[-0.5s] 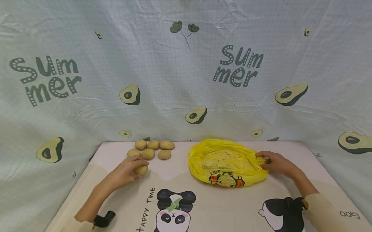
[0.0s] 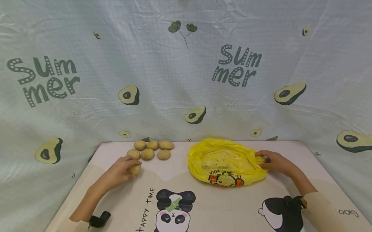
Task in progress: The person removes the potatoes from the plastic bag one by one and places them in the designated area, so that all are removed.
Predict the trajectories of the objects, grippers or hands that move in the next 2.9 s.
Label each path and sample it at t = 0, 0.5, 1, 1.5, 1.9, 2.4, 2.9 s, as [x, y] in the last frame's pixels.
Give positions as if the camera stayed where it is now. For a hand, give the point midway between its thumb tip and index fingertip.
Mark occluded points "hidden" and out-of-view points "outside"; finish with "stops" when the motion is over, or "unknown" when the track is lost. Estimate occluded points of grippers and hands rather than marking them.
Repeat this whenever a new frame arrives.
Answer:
small yellow potato: [134, 169] [128, 169] [125, 168] [124, 168] [126, 166] stops
left hand: [135, 171] [129, 170] [126, 169] [126, 169] [127, 168] stops

